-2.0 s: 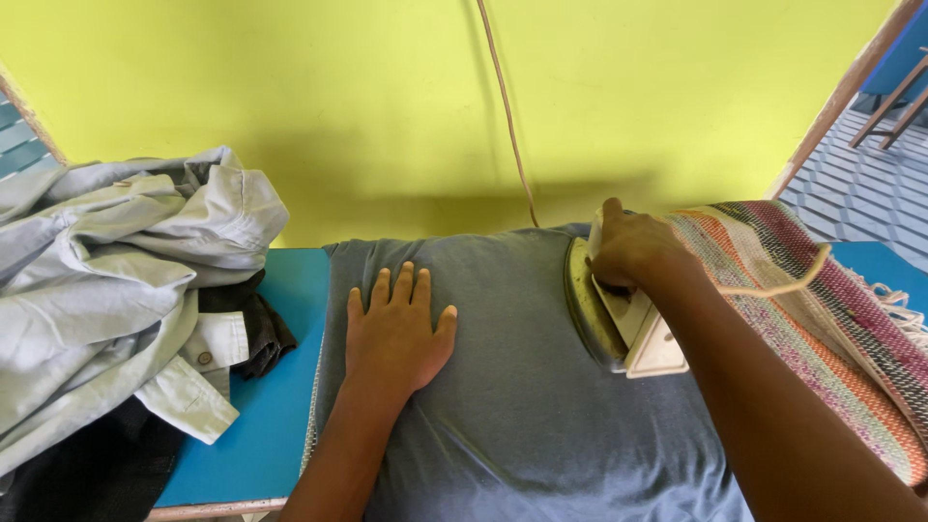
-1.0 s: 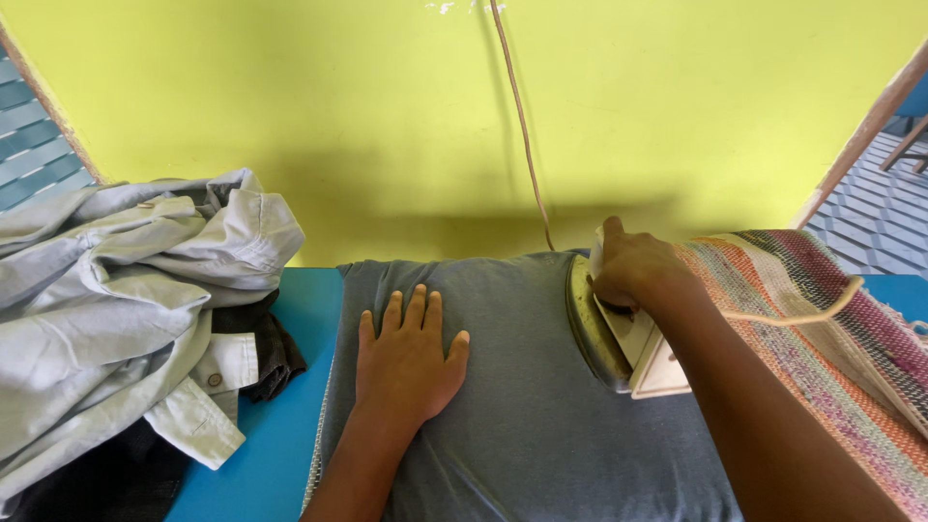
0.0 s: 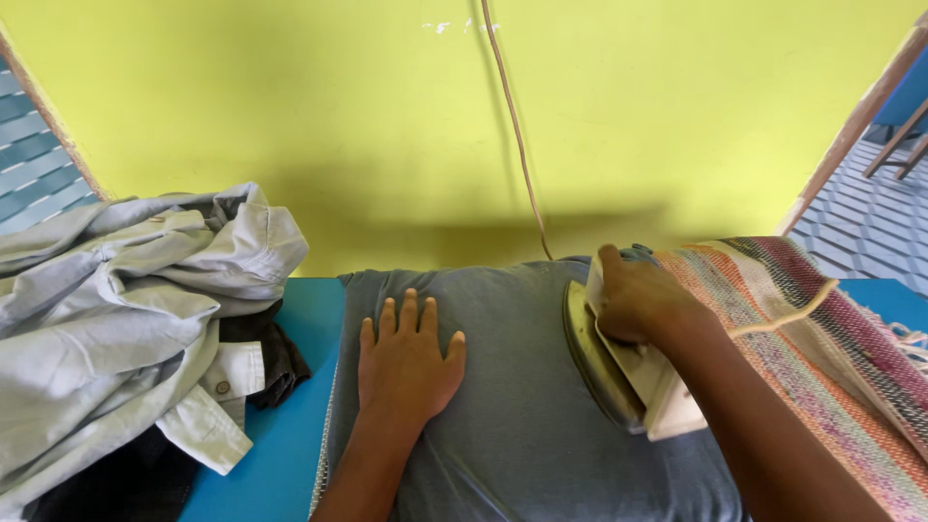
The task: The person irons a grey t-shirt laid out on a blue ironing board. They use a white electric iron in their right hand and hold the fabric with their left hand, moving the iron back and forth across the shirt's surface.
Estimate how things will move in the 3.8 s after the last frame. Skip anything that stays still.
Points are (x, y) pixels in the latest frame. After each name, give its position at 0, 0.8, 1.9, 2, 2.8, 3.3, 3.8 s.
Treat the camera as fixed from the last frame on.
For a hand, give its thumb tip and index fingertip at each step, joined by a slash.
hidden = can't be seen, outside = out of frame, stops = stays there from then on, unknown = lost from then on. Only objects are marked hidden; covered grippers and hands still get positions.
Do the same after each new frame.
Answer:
white electric iron: (626, 355) (597, 341) (513, 336) (517, 365) (440, 348) (461, 434) (437, 403)
grey t-shirt: (522, 399) (522, 399) (534, 386) (548, 390) (535, 364) (557, 396) (544, 399)
left hand: (456, 335)/(423, 296) (430, 323)/(420, 302) (378, 312)/(355, 301) (374, 312)/(346, 305) (354, 298)/(340, 310) (367, 318)/(347, 302) (354, 339)/(339, 325)
right hand: (615, 315)/(607, 258) (572, 296)/(558, 246) (490, 294)/(490, 246) (489, 321)/(485, 269) (418, 306)/(419, 253) (433, 385)/(421, 325) (413, 351)/(418, 275)

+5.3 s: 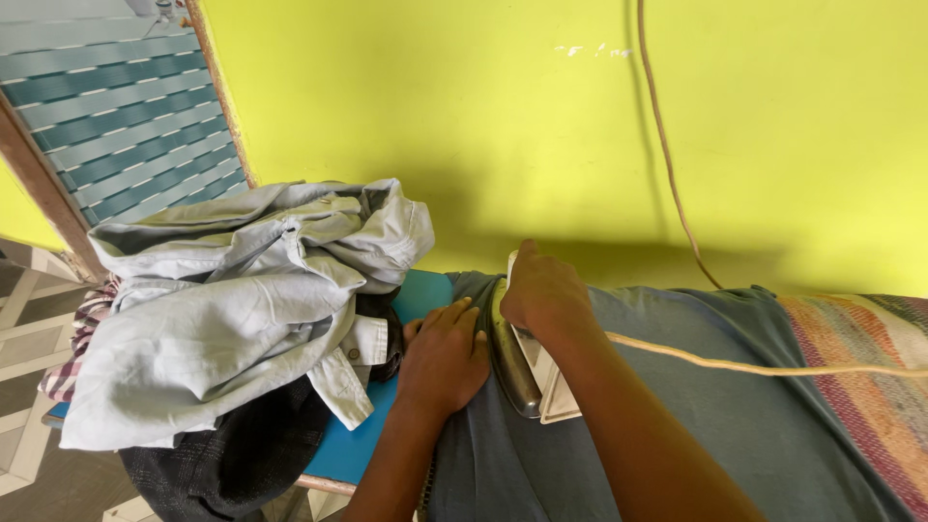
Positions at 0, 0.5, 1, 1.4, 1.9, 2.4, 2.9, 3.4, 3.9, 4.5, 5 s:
white electric iron: (529, 348) (616, 441) (604, 356) (611, 371) (715, 407) (704, 342) (737, 441) (716, 405) (703, 377) (691, 389) (654, 327)
left hand: (481, 337)/(474, 308) (485, 361)/(504, 322) (520, 325)/(501, 301) (530, 322)/(506, 289) (548, 336)/(528, 289) (550, 331)/(532, 291) (547, 332)/(520, 292) (551, 329)/(521, 288) (548, 328)/(520, 288) stops
right hand: (521, 300)/(535, 256) (591, 383)/(601, 329) (598, 304)/(613, 273) (596, 319)/(612, 280) (689, 349)/(713, 308) (689, 300)/(710, 265) (711, 387)/(745, 319) (701, 342)/(724, 304) (692, 334)/(706, 259) (697, 362)/(684, 291) (669, 308)/(651, 255)

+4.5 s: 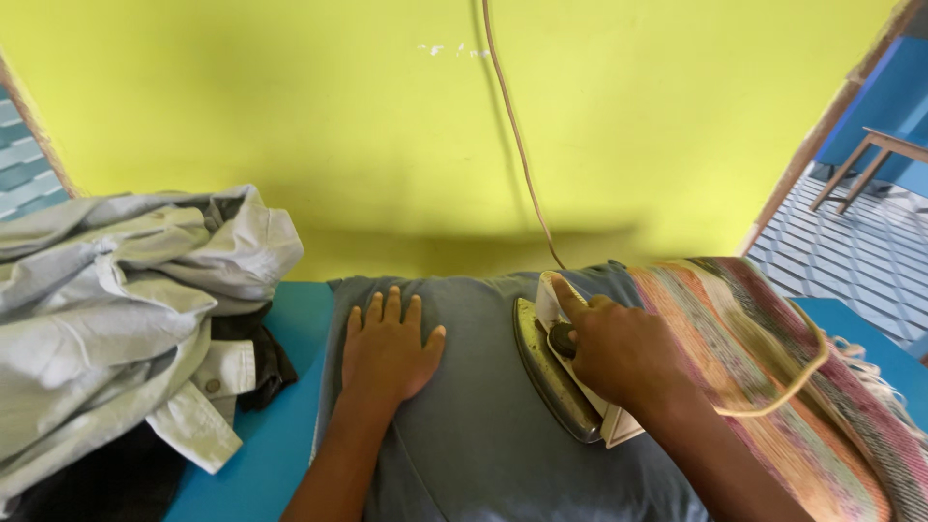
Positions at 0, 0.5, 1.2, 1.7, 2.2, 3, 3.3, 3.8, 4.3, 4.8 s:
white electric iron: (571, 365) (539, 311) (561, 370) (532, 311) (597, 393) (597, 326) (588, 308) (616, 336) (719, 246) (727, 280)
left hand: (439, 329)/(412, 292) (437, 326)/(412, 291) (434, 326)/(408, 294) (428, 324)/(404, 293) (427, 327)/(401, 297) (420, 327)/(397, 296) (426, 329)/(402, 298) (428, 329)/(403, 298) stops
right hand: (574, 340)/(559, 275) (549, 293)/(531, 245) (573, 351)/(552, 288) (536, 287)/(530, 249) (587, 363)/(580, 304) (582, 303)/(597, 261) (574, 288)/(579, 242) (619, 323)/(605, 258) (727, 263)/(762, 270) (721, 317)/(728, 336)

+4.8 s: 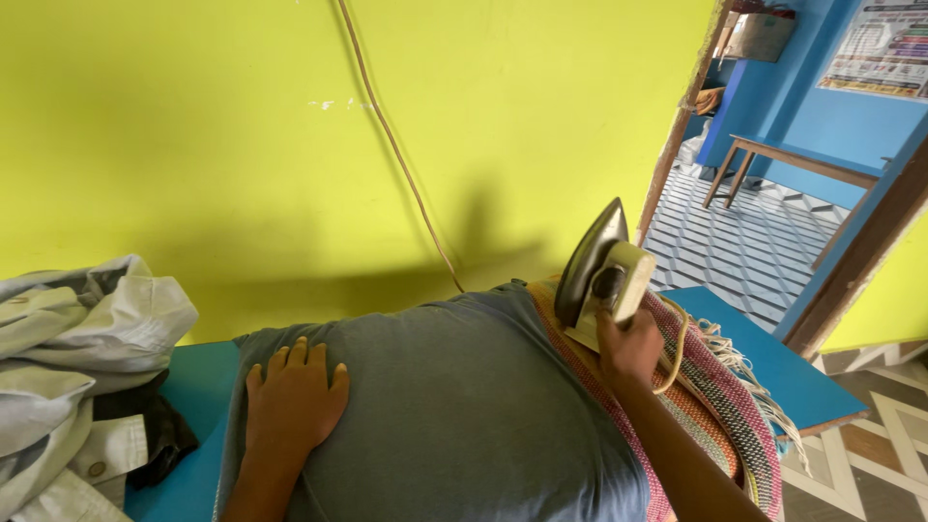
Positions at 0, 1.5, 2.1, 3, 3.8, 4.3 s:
white electric iron: (602, 280) (539, 273) (603, 284) (597, 293) stops
grey t-shirt: (432, 413) (432, 413) (432, 413) (432, 413) (432, 432) (434, 434)
left hand: (340, 370)/(315, 344) (337, 372)/(314, 346) (337, 369)/(312, 344) (340, 372)/(316, 346) (293, 395)/(265, 391) (210, 442)/(212, 440)
right hand: (604, 312)/(613, 328) (535, 297)/(548, 307) (596, 313)/(622, 327) (591, 338)/(636, 314) (545, 390)/(563, 391) (607, 431)/(618, 424)

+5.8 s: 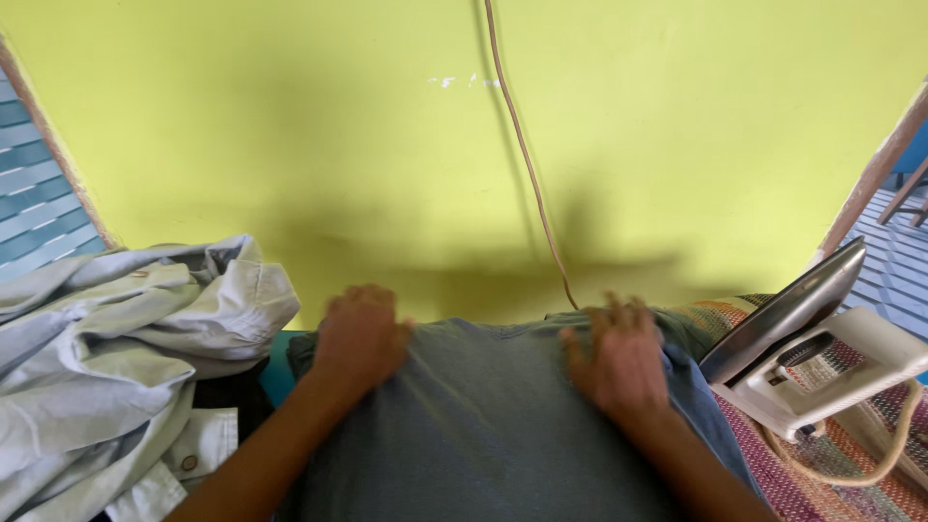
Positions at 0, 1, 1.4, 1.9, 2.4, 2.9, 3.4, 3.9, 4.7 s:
white electric iron: (806, 348) (806, 348) (783, 334) (705, 283) (556, 428) (538, 379) (629, 487) (614, 393) (680, 470)
grey t-shirt: (500, 423) (514, 459) stops
left hand: (412, 324)/(390, 302) (415, 393)/(384, 351) (412, 397)/(382, 353) (412, 396)/(381, 354) (399, 399)/(377, 357) (394, 391)/(358, 353) (391, 394)/(350, 354) (397, 386)/(357, 347) (363, 398)/(349, 348)
right hand: (566, 342)/(582, 311) (750, 366)/(861, 368) (791, 339)/(828, 339) (711, 275)/(748, 241) (518, 385)/(517, 346) (502, 338)/(512, 304) (597, 405)/(620, 390) (591, 332)/(618, 322) (625, 408)/(625, 349)

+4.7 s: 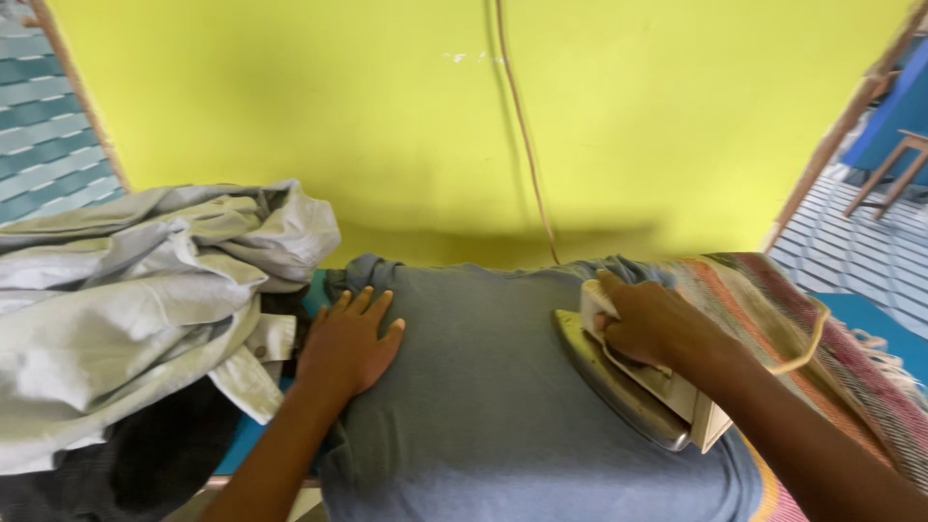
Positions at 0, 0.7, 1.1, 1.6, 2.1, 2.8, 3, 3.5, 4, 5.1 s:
white electric iron: (638, 367) (469, 317) (473, 313) (486, 353) (437, 315) (525, 360) (512, 346) (503, 319) (545, 340) (615, 322)
left hand: (398, 326)/(383, 290) (406, 333)/(360, 292) (395, 325)/(365, 298) (376, 323)/(362, 297) (378, 322)/(358, 289) (389, 327)/(377, 283) (397, 325)/(407, 289) (427, 317)/(394, 287) (424, 309)/(406, 285) (428, 312)/(408, 290)
right hand: (601, 325)/(602, 287) (450, 270)/(460, 248) (441, 279)/(453, 235) (433, 316)/(433, 258) (405, 267)/(424, 247) (489, 305)/(504, 268) (481, 292)/(502, 278) (480, 271)/(501, 263) (510, 291)/(524, 272) (593, 268)/(618, 272)

